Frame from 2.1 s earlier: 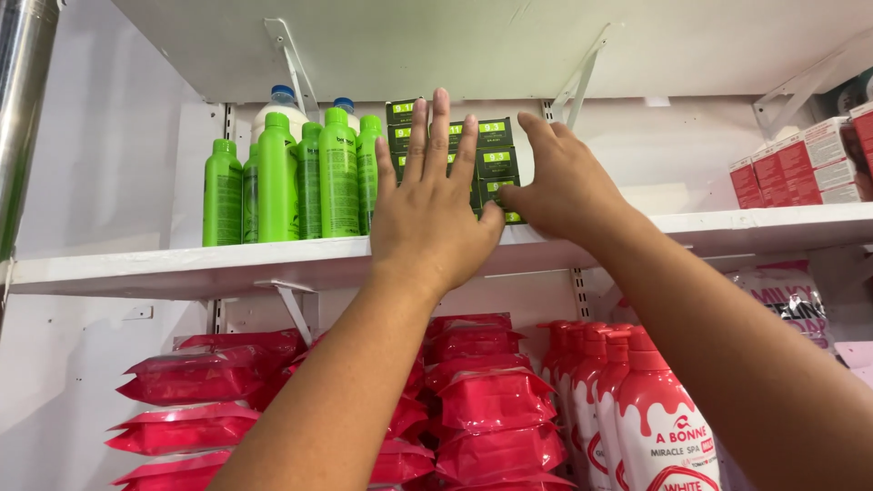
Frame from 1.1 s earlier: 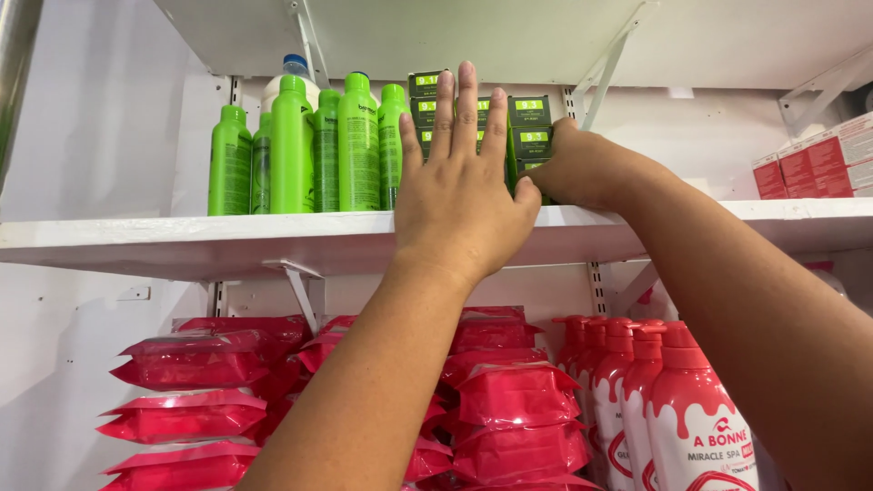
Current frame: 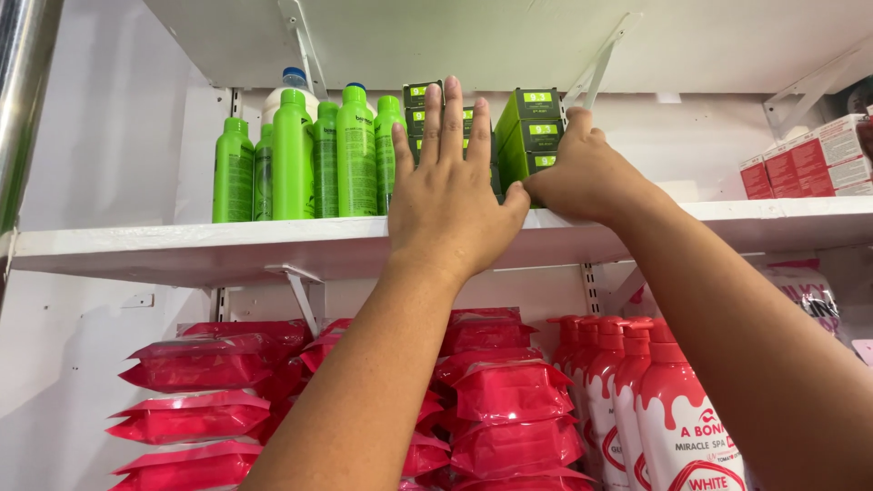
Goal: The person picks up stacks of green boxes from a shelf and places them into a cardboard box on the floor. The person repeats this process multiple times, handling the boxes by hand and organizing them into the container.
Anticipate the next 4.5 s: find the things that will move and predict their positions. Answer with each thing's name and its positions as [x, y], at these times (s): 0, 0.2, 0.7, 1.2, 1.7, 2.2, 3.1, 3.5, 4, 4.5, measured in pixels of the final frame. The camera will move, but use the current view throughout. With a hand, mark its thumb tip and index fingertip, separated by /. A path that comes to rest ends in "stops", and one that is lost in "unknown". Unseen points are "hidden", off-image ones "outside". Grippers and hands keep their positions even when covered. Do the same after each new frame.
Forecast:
stack of green 9.3 hair dye boxes: [529, 143] [531, 140] [532, 137] [550, 130] [562, 138] [567, 140] [733, 134] outside outside outside
left hand: [519, 187]/[476, 95] [518, 184]/[486, 89] [519, 181]/[491, 85] [507, 184]/[489, 105] [540, 217]/[493, 109] [525, 65]/[569, 91] [712, 162]/[617, 80] outside/[770, 154] outside outside
right hand: [522, 188]/[586, 111] [527, 185]/[593, 78] [525, 187]/[531, 91] [554, 175]/[585, 56] [583, 109]/[596, 116] [582, 69]/[515, 123] [715, 170]/[694, 86] [838, 276]/[821, 163] outside outside

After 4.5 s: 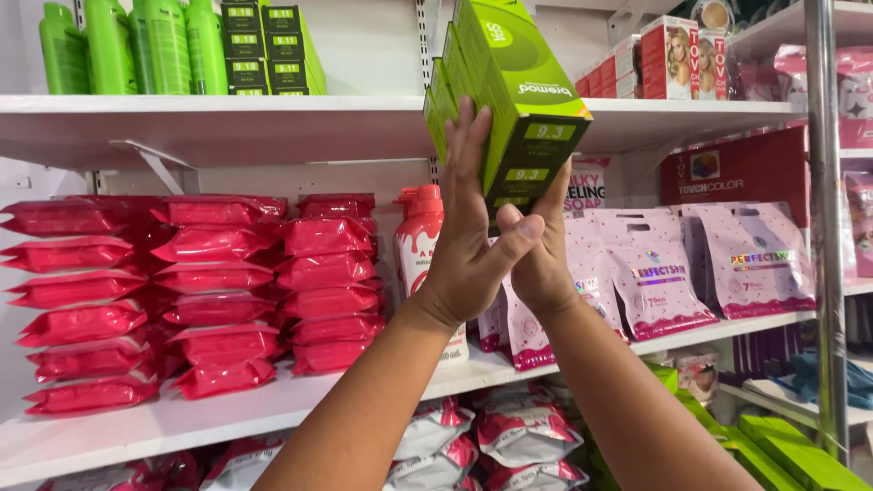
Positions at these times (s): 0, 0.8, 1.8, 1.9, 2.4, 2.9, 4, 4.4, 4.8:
stack of green 9.3 hair dye boxes: [513, 116] [557, 225] outside outside outside outside [851, 396] stops
left hand: [538, 224]/[480, 126] [597, 378]/[516, 249] outside outside outside outside outside/[834, 390] outside/[837, 392] outside/[834, 386]
right hand: [504, 208]/[549, 131] [550, 347]/[608, 250] outside outside outside outside outside outside [871, 437]/outside

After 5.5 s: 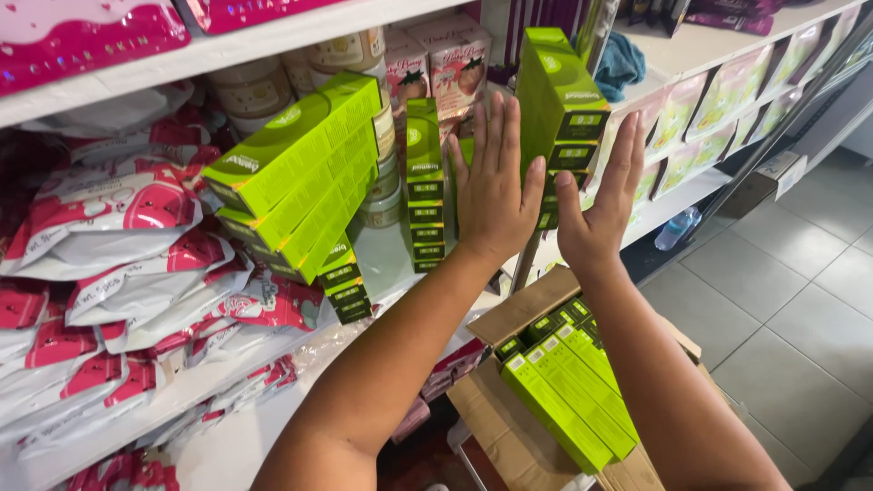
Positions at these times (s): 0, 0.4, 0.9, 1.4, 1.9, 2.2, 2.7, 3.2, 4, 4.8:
left hand: [541, 160]/[509, 100] [540, 178]/[519, 105] [502, 203]/[493, 123] [410, 234]/[348, 126] [2, 288]/outside unknown
right hand: [562, 173]/[632, 119] [555, 203]/[608, 137] [526, 222]/[567, 146] [443, 238]/[480, 139] [105, 269]/[19, 100] unknown

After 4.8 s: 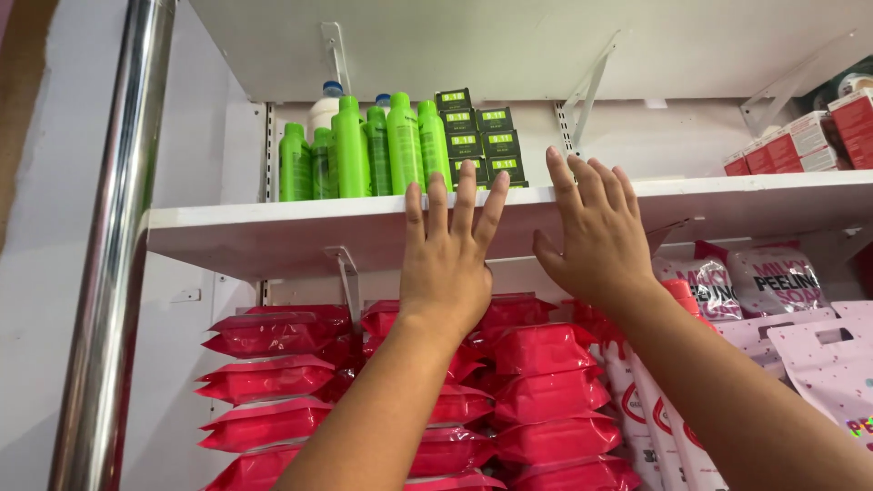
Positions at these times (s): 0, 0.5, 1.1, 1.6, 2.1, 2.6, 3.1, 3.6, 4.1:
stack of green 9.11 hair dye boxes: [499, 147] [499, 147] [499, 147] [499, 147] [499, 147] [502, 140] [503, 140] [511, 137] [527, 125]
left hand: [467, 252]/[501, 174] [470, 247]/[479, 168] [478, 239]/[469, 182] [486, 198]/[466, 170] [481, 167]/[474, 80] [484, 168]/[475, 87] [484, 167]/[474, 88] [484, 166]/[471, 84] [487, 163]/[473, 81]
right hand: [538, 235]/[556, 150] [547, 238]/[549, 157] [536, 239]/[547, 159] [518, 186]/[540, 144] [510, 190]/[534, 145] [494, 199]/[525, 167] [496, 195]/[533, 183] [498, 193]/[554, 142] [524, 174]/[589, 107]

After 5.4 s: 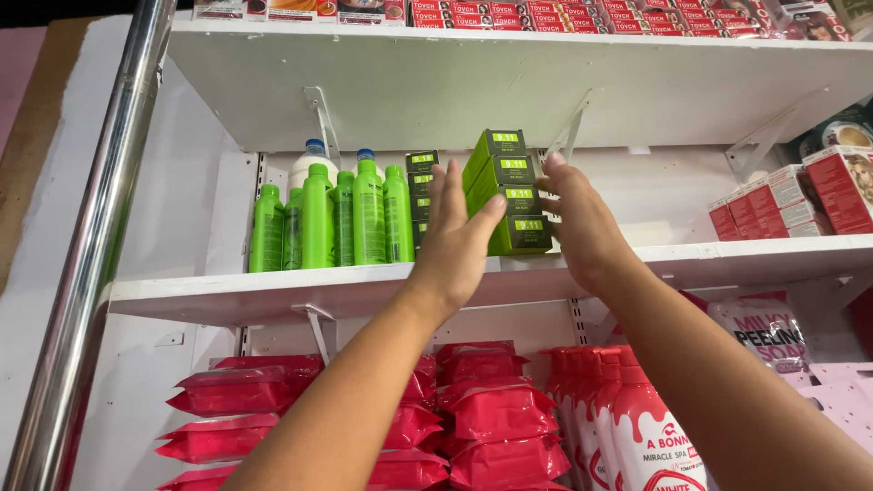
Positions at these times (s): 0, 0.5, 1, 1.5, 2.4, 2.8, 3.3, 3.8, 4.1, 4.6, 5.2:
stack of green 9.11 hair dye boxes: [506, 192] [507, 199] [534, 199] [592, 219] hidden hidden hidden hidden hidden hidden hidden
left hand: [498, 198]/[449, 161] [457, 147]/[512, 156] [497, 170]/[504, 145] [571, 229]/[508, 160] [838, 437]/[593, 230] unknown
right hand: [559, 159]/[540, 164] [537, 136]/[503, 159] [567, 173]/[523, 141] [580, 240]/[584, 174] [777, 424]/[737, 251] outside/[829, 368] unknown

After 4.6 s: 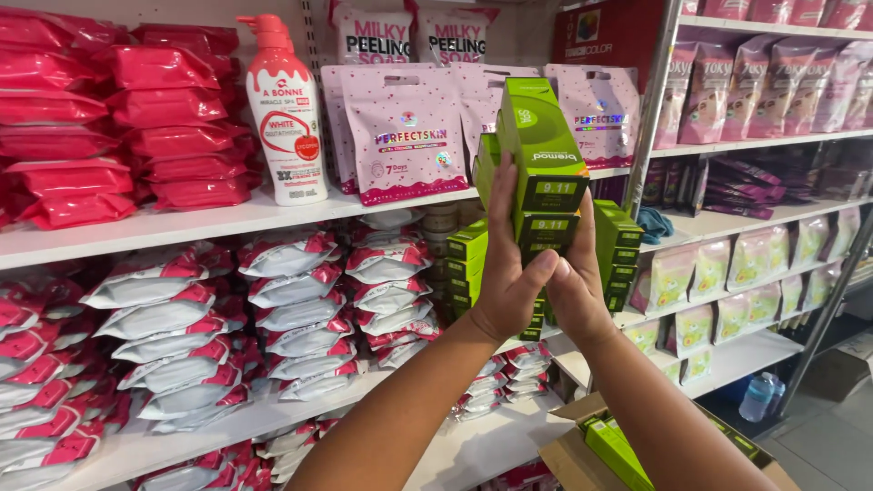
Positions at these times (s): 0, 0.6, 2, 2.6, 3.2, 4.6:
stack of green 9.11 hair dye boxes: [537, 184] [572, 196] [553, 209] [556, 220] [548, 221] [547, 235]
left hand: [552, 254]/[507, 176] [581, 253]/[548, 182] [546, 241]/[539, 203] [545, 249]/[536, 219] [539, 241]/[529, 217] [548, 248]/[536, 227]
right hand: [555, 258]/[580, 189] [581, 261]/[604, 204] [548, 254]/[570, 217] [543, 259]/[563, 225] [535, 255]/[554, 220] [551, 254]/[563, 222]

